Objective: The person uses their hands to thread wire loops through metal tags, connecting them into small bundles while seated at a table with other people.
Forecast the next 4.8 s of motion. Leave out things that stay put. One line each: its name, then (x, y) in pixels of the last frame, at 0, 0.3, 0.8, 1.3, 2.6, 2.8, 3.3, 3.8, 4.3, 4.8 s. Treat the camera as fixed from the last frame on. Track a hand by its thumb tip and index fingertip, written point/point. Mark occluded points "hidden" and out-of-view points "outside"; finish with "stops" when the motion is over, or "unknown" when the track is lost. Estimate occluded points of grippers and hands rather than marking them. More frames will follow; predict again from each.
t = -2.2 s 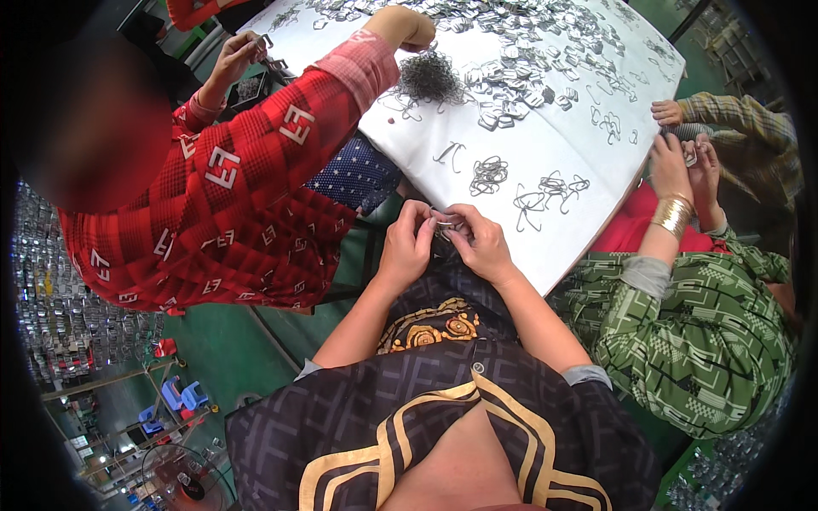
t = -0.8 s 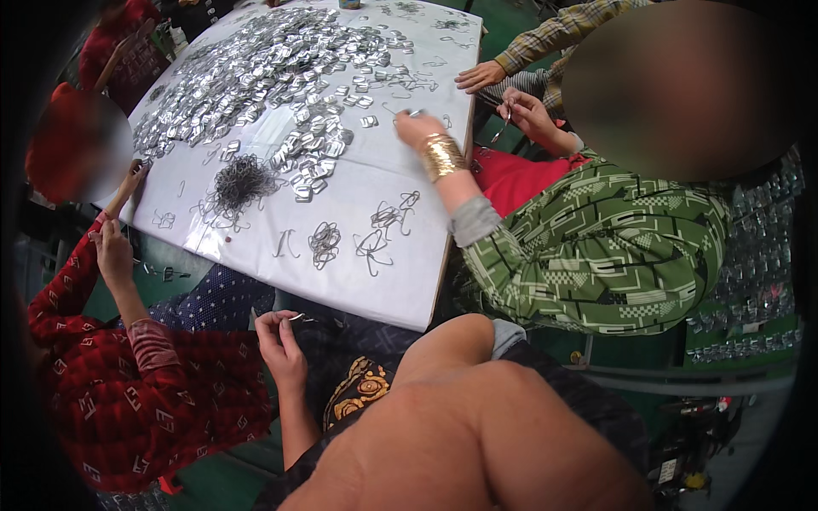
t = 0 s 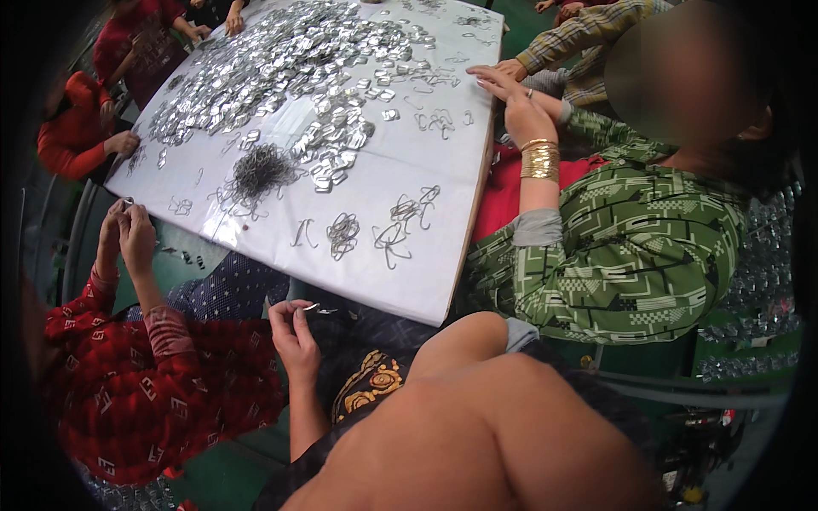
chain of metal buckles and wire hooks: (314, 309) (311, 311) (316, 309) (313, 317) (312, 314) (315, 311) (326, 306) (331, 304) (335, 295) (332, 296)
silver metal buckle: hidden hidden hidden hidden (334, 179) (322, 214) (321, 287) (329, 292) hidden hidden
left hand: (296, 309)/(296, 308) (298, 310)/(298, 308) (306, 309)/(303, 306) (299, 317)/(295, 316) (299, 314)/(296, 311) (303, 311)/(301, 309) (320, 308)/(313, 304) (320, 307)/(316, 301) (243, 220)/(243, 218) (240, 215)/(239, 213)
right hand: outside outside outside outside (328, 188)/(333, 175) (318, 228)/(323, 224) (328, 298)/(328, 284) (336, 299)/(339, 291) stops

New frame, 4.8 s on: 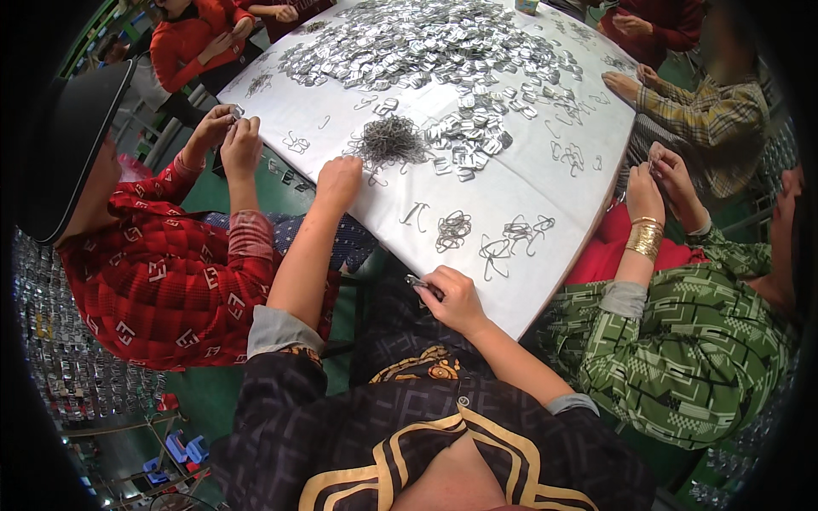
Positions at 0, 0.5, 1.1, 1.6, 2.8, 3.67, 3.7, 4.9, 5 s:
silver metal buckle: hidden hidden hidden hidden (461, 165) (417, 267) (416, 271) hidden hidden
bent wire hook: (362, 164) (408, 274) (411, 280) hidden hidden hidden hidden hidden hidden
left hand: (353, 173)/(353, 171) (401, 276)/(399, 271) (405, 281)/(407, 276) (390, 281)/(396, 278) (389, 276)/(394, 273) (393, 284)/(397, 280) (393, 285)/(397, 281) (385, 268)/(387, 262) (381, 247)/(384, 239)
right hand: (420, 290)/(426, 287) (423, 290)/(428, 286) (421, 292)/(425, 287) (413, 297)/(419, 282) (457, 177)/(457, 167) (418, 268)/(420, 262) (416, 273)/(418, 266) (418, 285)/(416, 277) (418, 284)/(415, 277)

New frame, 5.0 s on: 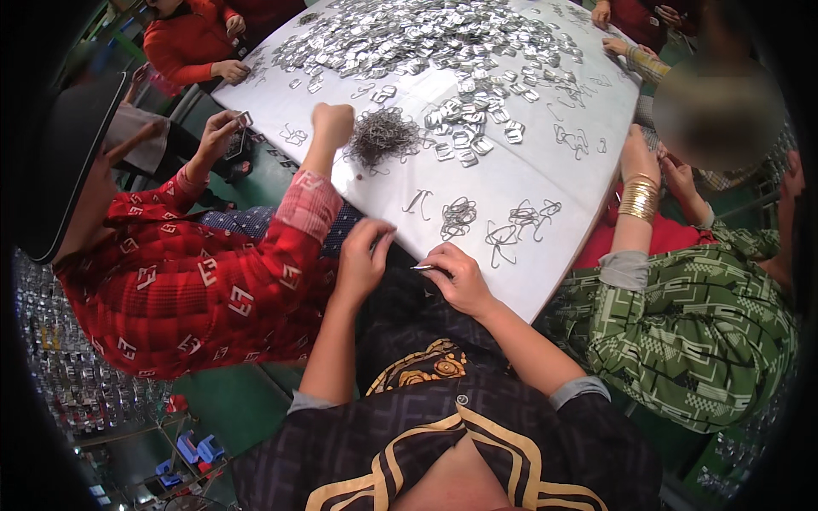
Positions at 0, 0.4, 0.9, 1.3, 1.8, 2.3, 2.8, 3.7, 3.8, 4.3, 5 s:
bent wire hook: hidden hidden (410, 167) (419, 178) (410, 171) (418, 250) (419, 257) hidden hidden hidden hidden
left hand: (387, 237)/(389, 229) (388, 136)/(397, 123) (400, 174)/(406, 170) (410, 183)/(412, 180) (408, 183)/(404, 183) (416, 256)/(409, 255) (413, 257)/(411, 254) (420, 264)/(412, 262) (419, 264)/(410, 262) (417, 262)/(407, 261) (399, 270)/(398, 265)
right hand: (426, 273)/(423, 266) (426, 272)/(423, 265) (427, 271)/(425, 265) (428, 269)/(425, 263) (431, 265)/(431, 258) (434, 261)/(434, 254) (432, 266)/(432, 257) (567, 145)/(551, 114) (566, 141)/(550, 114) (586, 130)/(565, 108) (489, 156)/(491, 142)

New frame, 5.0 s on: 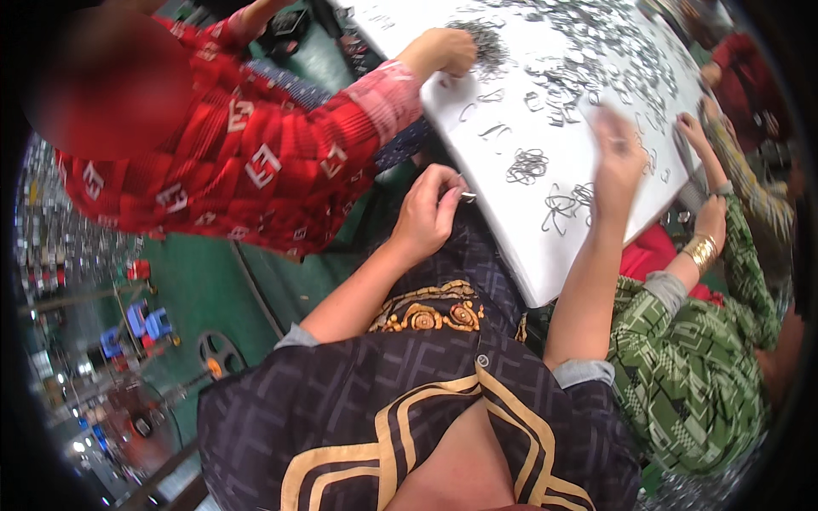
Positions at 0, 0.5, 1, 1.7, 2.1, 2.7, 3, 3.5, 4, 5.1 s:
chain of metal buckles and wire hooks: (468, 198) (457, 203) (474, 205) (466, 211) (477, 209) (462, 215) (471, 210) (461, 214) (463, 215) (464, 220)
silver metal buckle: hidden (554, 116) (484, 178) (473, 195) hidden hidden hidden hidden hidden hidden
silver metal buckle: hidden hidden (536, 104) (536, 104) (536, 104) (536, 104) (536, 104) (536, 104) (533, 104) (489, 199)
bent wire hook: hidden hidden hidden hidden hidden (477, 82) (473, 112) (460, 189) hidden hidden
left hand: (453, 187)/(454, 182) (448, 186)/(446, 183) (461, 195)/(462, 189) (453, 187)/(457, 179) (482, 98)/(483, 100) (473, 85)/(471, 81) (468, 122)/(466, 120) (455, 192)/(454, 191) (457, 198)/(458, 197) (467, 194)/(469, 185)
right hand: (600, 124)/(602, 114) (548, 117)/(558, 115) (490, 185)/(489, 168) (485, 207)/(485, 191) (485, 214)/(485, 197) (470, 221)/(470, 206) (477, 215)/(481, 198) (467, 214)/(477, 194) (524, 113)/(534, 107) (496, 203)/(498, 202)

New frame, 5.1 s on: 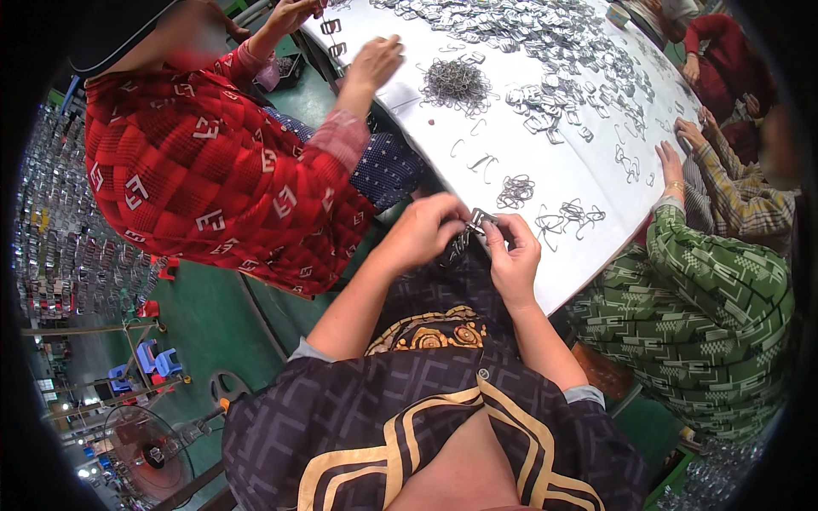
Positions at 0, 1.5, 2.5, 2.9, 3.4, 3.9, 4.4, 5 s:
chain of metal buckles and wire hooks: (460, 243) (469, 236) (464, 229) (470, 239) (472, 230) (466, 236) (467, 228) (465, 227)
silver metal buckle: hidden hidden hidden (535, 120) (483, 201) (473, 219) hidden hidden
bent wire hook: (478, 126) (464, 206) hidden hidden hidden hidden hidden hidden
left hand: (460, 220)/(462, 211) (461, 210)/(459, 206) (455, 221)/(457, 217) (458, 233)/(461, 229) (460, 223)/(462, 217) (461, 230)/(458, 223) (456, 122)/(461, 115) (461, 108)/(460, 107)
right hand: (486, 224)/(489, 223) (483, 232)/(486, 230) (505, 177)/(509, 171) (529, 126)/(535, 123) (488, 202)/(488, 199) (477, 221)/(479, 218) (480, 227)/(483, 224) (474, 225)/(476, 221)

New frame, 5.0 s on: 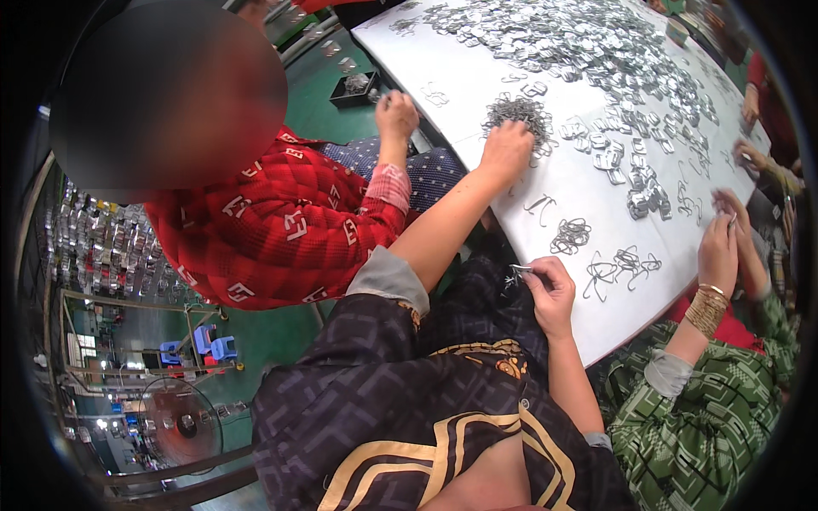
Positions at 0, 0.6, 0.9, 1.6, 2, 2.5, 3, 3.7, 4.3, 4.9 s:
silver metal buckle: hidden hidden hidden (635, 209) (649, 213) (630, 204) (517, 248) (515, 258) hidden hidden
bent wire hook: (527, 132) (531, 202) (516, 258) hidden hidden hidden hidden hidden hidden hidden
tangled clump of wire hooks: (518, 120) (518, 120) (518, 120) (518, 120) (518, 120) (518, 120) (518, 120) (518, 120) (529, 124) (499, 106)
left hand: (527, 148)/(526, 146) (530, 207)/(527, 207) (512, 262)/(512, 258) (503, 263)/(503, 263) (502, 262)/(502, 262) (502, 262)/(500, 261) (501, 264)/(499, 261) (494, 219)/(494, 212) (527, 111)/(515, 95) (535, 122)/(544, 114)
right hand: (524, 274)/(526, 271) (526, 273)/(528, 268) (528, 271)/(530, 266) (626, 209)/(638, 208) (643, 208)/(649, 212) (621, 199)/(623, 200) (517, 252)/(517, 247) (520, 260)/(522, 255) (513, 265)/(517, 259) (512, 267)/(515, 261)

